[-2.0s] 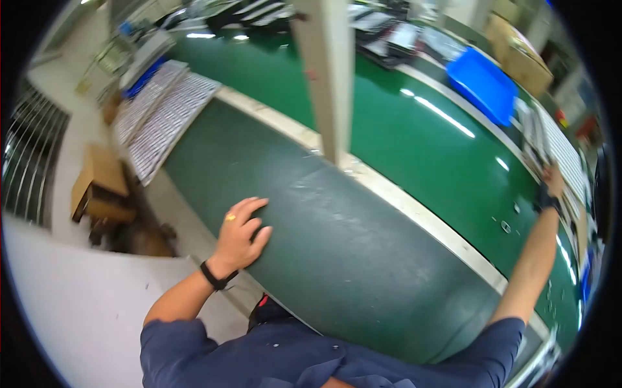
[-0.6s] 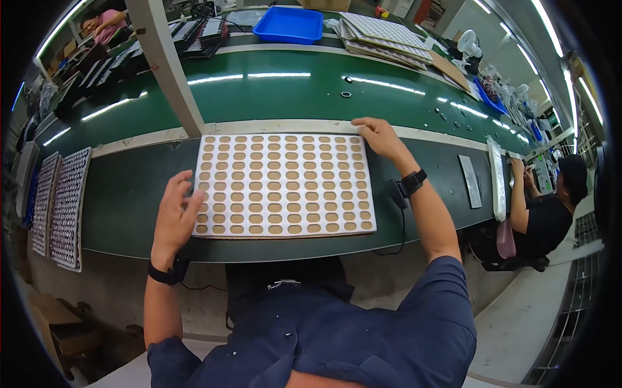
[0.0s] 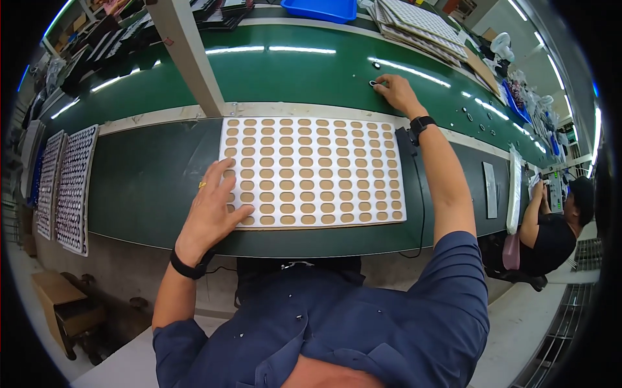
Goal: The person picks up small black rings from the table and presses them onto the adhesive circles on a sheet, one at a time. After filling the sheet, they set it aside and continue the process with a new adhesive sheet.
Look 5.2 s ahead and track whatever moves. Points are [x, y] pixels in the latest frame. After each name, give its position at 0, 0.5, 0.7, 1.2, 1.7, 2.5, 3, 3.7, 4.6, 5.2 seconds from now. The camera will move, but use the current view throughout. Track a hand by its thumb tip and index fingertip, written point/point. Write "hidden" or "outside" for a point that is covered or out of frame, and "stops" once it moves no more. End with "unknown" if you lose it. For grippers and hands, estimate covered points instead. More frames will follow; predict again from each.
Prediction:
white sheet with tan ovals: [311, 172] [321, 183] [323, 185] [321, 186] [320, 185] [318, 186] [321, 184] [321, 184] [318, 186] [322, 190]
small black ring: [373, 83] [363, 115] [319, 144] [308, 150] [303, 150] [275, 128] [275, 126] [279, 129] stops
small black ring: [376, 65] [376, 65] [376, 65] [376, 65] [376, 65] [376, 65] [376, 65] [335, 57] [250, 121] [260, 125]
left hand: [247, 209]/[235, 183] [257, 194]/[250, 167] [261, 155]/[259, 132] [260, 149]/[250, 139] [257, 153]/[247, 140] [259, 156]/[251, 142] [260, 157]/[251, 142] [261, 154]/[253, 143] [260, 156]/[255, 137] [260, 156]/[251, 142]
right hand: [377, 86]/[378, 82] [378, 119]/[379, 113] [343, 146]/[344, 142] [322, 161]/[323, 148] [321, 159]/[321, 153] [287, 130]/[291, 129] [287, 139]/[284, 129] [340, 57]/[345, 60] [266, 126]/[272, 127] [269, 126]/[276, 127]

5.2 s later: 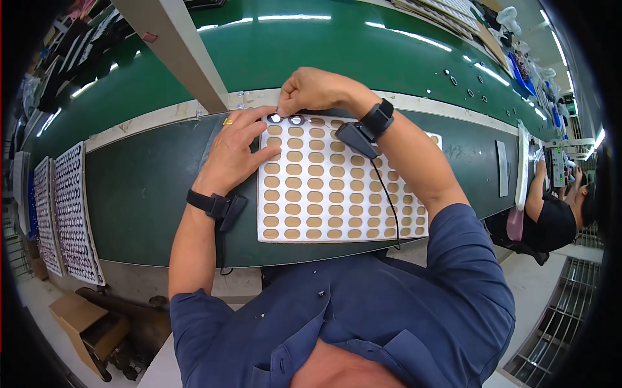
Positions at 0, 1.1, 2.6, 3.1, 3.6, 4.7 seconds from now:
small black ring: [446, 72] hidden [317, 116] [335, 130] [319, 121] [322, 117]
left hand: [275, 150]/[263, 135] [272, 146]/[258, 139] [293, 140]/[281, 127] [295, 141]/[279, 132] [293, 140]/[280, 132] [309, 126]/[307, 119]
right hand: [280, 112]/[287, 112] [431, 64]/[423, 52] [321, 111]/[324, 117] [330, 127]/[339, 133] [321, 121]/[325, 123] [322, 129]/[324, 114]

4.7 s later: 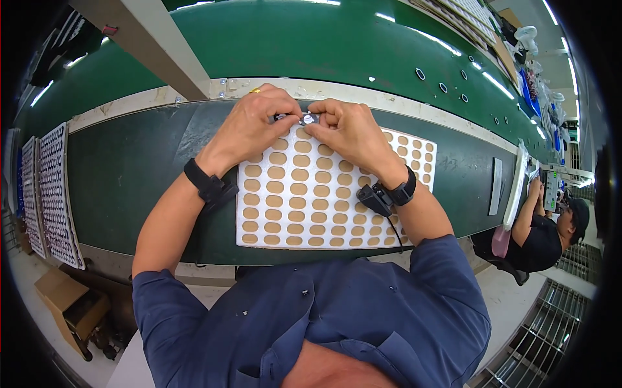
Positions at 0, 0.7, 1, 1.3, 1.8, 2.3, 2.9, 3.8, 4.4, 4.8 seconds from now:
small black ring: [420, 74] [420, 74] [420, 74] [420, 74] [420, 74] [420, 74] [420, 74] [295, 154] [304, 166] [314, 162]
left hand: [295, 123]/[293, 116] [277, 131]/[280, 108] [276, 131]/[278, 110] [280, 132]/[275, 122] [280, 130]/[270, 129] [279, 127]/[273, 125] [275, 133]/[268, 131] unknown
right hand: [309, 128]/[313, 111] [310, 127]/[311, 117] [307, 126]/[310, 114] [307, 128]/[311, 119] [312, 122]/[312, 114] [312, 113]/[315, 114] [337, 94]/[335, 94] [316, 151]/[318, 141] [323, 160]/[305, 147] [330, 158]/[324, 147]

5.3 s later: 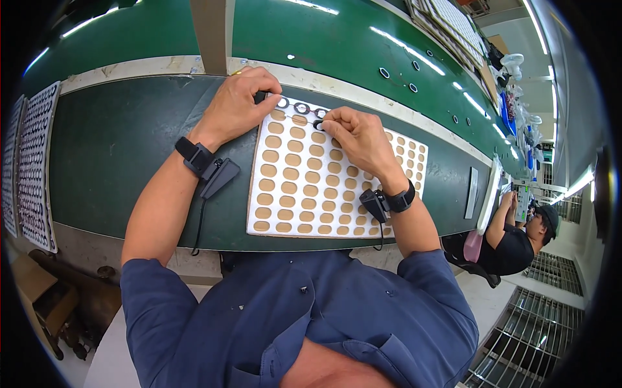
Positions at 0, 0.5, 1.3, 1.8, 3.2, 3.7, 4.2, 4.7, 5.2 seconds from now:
small black ring: [384, 73] [384, 73] [344, 79] [302, 130] [301, 131] [299, 127] [301, 119] stops
left hand: [277, 96]/[275, 92] [274, 98]/[272, 96] [284, 86]/[282, 86] [288, 130]/[286, 132] [290, 136]/[285, 133] [289, 132]/[283, 129] [286, 124]/[278, 126] [284, 130]/[280, 131] [283, 136]/[281, 138]
right hand: [328, 125]/[328, 124] [317, 146]/[317, 127] [352, 79]/[352, 77] [311, 139]/[309, 128] [309, 144]/[303, 126] [306, 138]/[303, 125] [307, 128]/[307, 121] [300, 143]/[304, 125] [305, 134]/[310, 112]

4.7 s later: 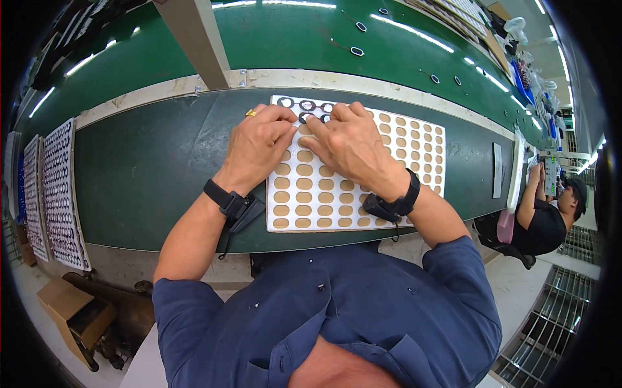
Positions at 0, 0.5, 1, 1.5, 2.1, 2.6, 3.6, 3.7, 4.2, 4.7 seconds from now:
small black ring: [357, 51] [357, 51] [346, 49] [325, 94] [290, 174] [283, 109] stops
small black ring: [361, 26] [361, 26] [361, 26] [361, 26] [361, 26] [361, 26] [306, 17] [304, 14] [342, 90] [301, 134]
left hand: [293, 130]/[289, 132] [292, 137]/[291, 139] [269, 106]/[263, 115] [269, 102]/[264, 107] [271, 103]/[267, 108] [273, 108]/[266, 110] [276, 117]/[268, 115] [276, 115]/[268, 114] [287, 123]/[279, 123] [278, 112]/[279, 108]
right hand: [311, 141]/[312, 123] [314, 131]/[317, 109] [343, 47]/[347, 42] [315, 165]/[313, 160] [319, 163]/[301, 158] [305, 107]/[306, 105] [308, 12]/[317, 18] [305, 15]/[314, 17] [353, 90]/[349, 81] [314, 127]/[314, 121]

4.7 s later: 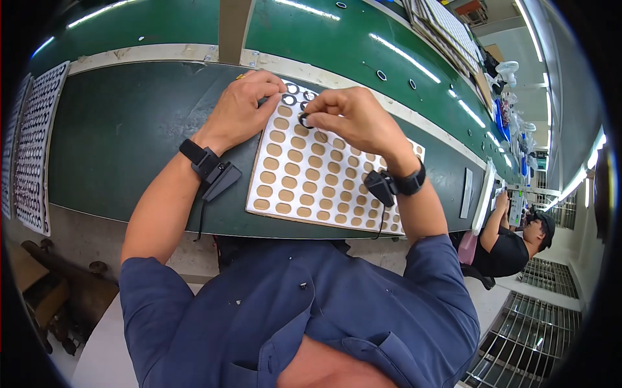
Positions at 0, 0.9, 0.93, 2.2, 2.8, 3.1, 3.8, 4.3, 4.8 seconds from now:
small black ring: [305, 120] [284, 115] [284, 116] [284, 114] hidden hidden hidden hidden hidden
small black ring: [341, 5] [341, 5] [341, 5] [325, 99] [314, 107] [317, 106] [329, 115] stops
small black ring: [381, 76] [381, 76] [381, 76] [381, 76] [381, 76] [381, 76] [339, 57] [335, 132] [336, 122]
left hand: [278, 100]/[279, 96] [279, 109]/[279, 101] [279, 111]/[278, 103] [284, 125]/[286, 125] [282, 125]/[277, 125] [281, 125]/[278, 124] [298, 130]/[295, 130] [318, 120]/[322, 105] [310, 115]/[311, 112]
right hand: [312, 120]/[312, 115] [294, 116]/[292, 102] [296, 111]/[294, 98] [316, 127]/[317, 119] [310, 134]/[306, 123] [307, 138]/[303, 128] [337, 61]/[336, 59] [331, 142]/[330, 135] [333, 133]/[332, 126]

